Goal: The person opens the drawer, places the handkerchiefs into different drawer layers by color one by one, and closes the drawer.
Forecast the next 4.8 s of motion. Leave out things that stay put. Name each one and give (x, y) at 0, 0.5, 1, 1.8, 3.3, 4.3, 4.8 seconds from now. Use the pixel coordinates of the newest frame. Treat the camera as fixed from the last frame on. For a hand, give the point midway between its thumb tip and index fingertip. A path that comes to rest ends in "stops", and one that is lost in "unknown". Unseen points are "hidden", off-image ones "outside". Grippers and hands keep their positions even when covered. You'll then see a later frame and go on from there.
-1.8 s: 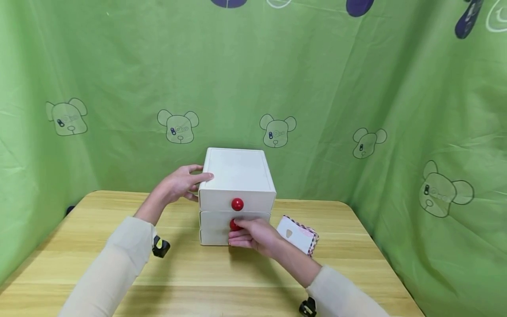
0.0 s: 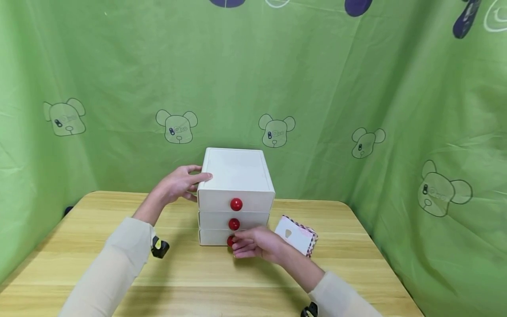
white plastic drawer with red knob: (227, 238) (227, 238) (230, 237) (230, 237) (232, 256) (232, 266) (232, 274)
right hand: (247, 237) (247, 241) (242, 238) (242, 240) (242, 265) (242, 283) (243, 296)

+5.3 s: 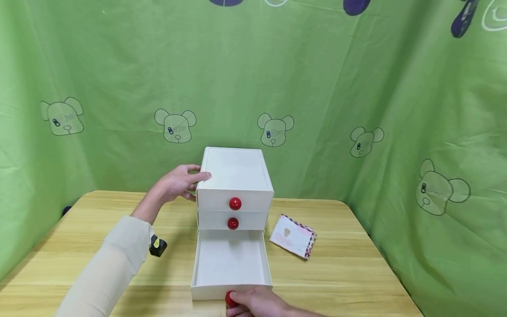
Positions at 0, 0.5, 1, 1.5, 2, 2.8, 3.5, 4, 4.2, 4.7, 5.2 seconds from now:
right hand: (241, 298) (246, 310) (254, 273) (277, 218) (306, 195) (324, 209) (324, 225) (321, 230) stops

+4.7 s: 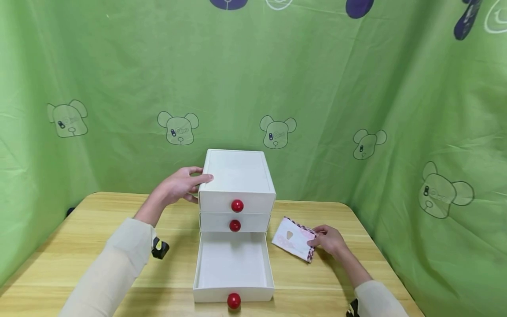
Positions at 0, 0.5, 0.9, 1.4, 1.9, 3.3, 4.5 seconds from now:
folded white and pink handkerchief with checkered trim: (295, 240) (296, 240) (296, 239) (295, 239) (295, 237) (292, 233) (271, 245)
right hand: (322, 235) (322, 234) (326, 234) (324, 231) (324, 223) (317, 213) (293, 221)

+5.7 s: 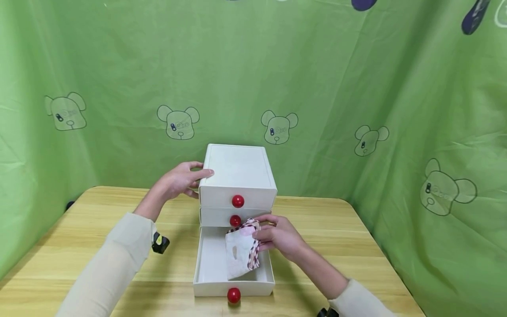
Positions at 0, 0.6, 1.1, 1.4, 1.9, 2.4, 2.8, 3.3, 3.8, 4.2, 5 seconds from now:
white plastic drawer with red knob: (234, 283) (234, 283) (234, 283) (234, 283) (234, 283) (234, 283) (234, 283) (234, 283) (234, 283) (237, 284) (237, 269)
folded white and pink handkerchief with checkered trim: (242, 249) (234, 255) (224, 255) (225, 257) (228, 258) stops
right hand: (265, 228) (259, 233) (253, 233) (254, 235) (259, 234) (261, 234) (249, 250) (248, 285) (250, 296) (245, 294) (244, 280)

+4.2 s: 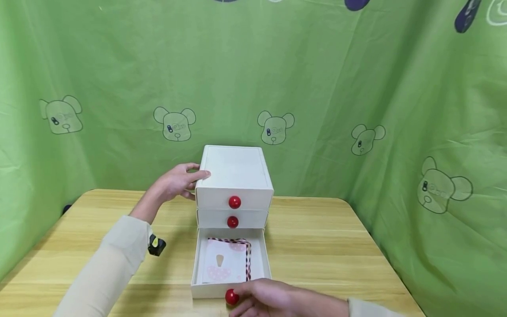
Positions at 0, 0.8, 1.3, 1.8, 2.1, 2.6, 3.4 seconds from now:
white plastic drawer with red knob: (231, 284) (232, 270) (231, 263) (231, 255) (231, 247) (230, 239) hidden
right hand: (242, 295) (242, 281) (240, 273) (240, 263) (241, 253) (241, 242) unknown

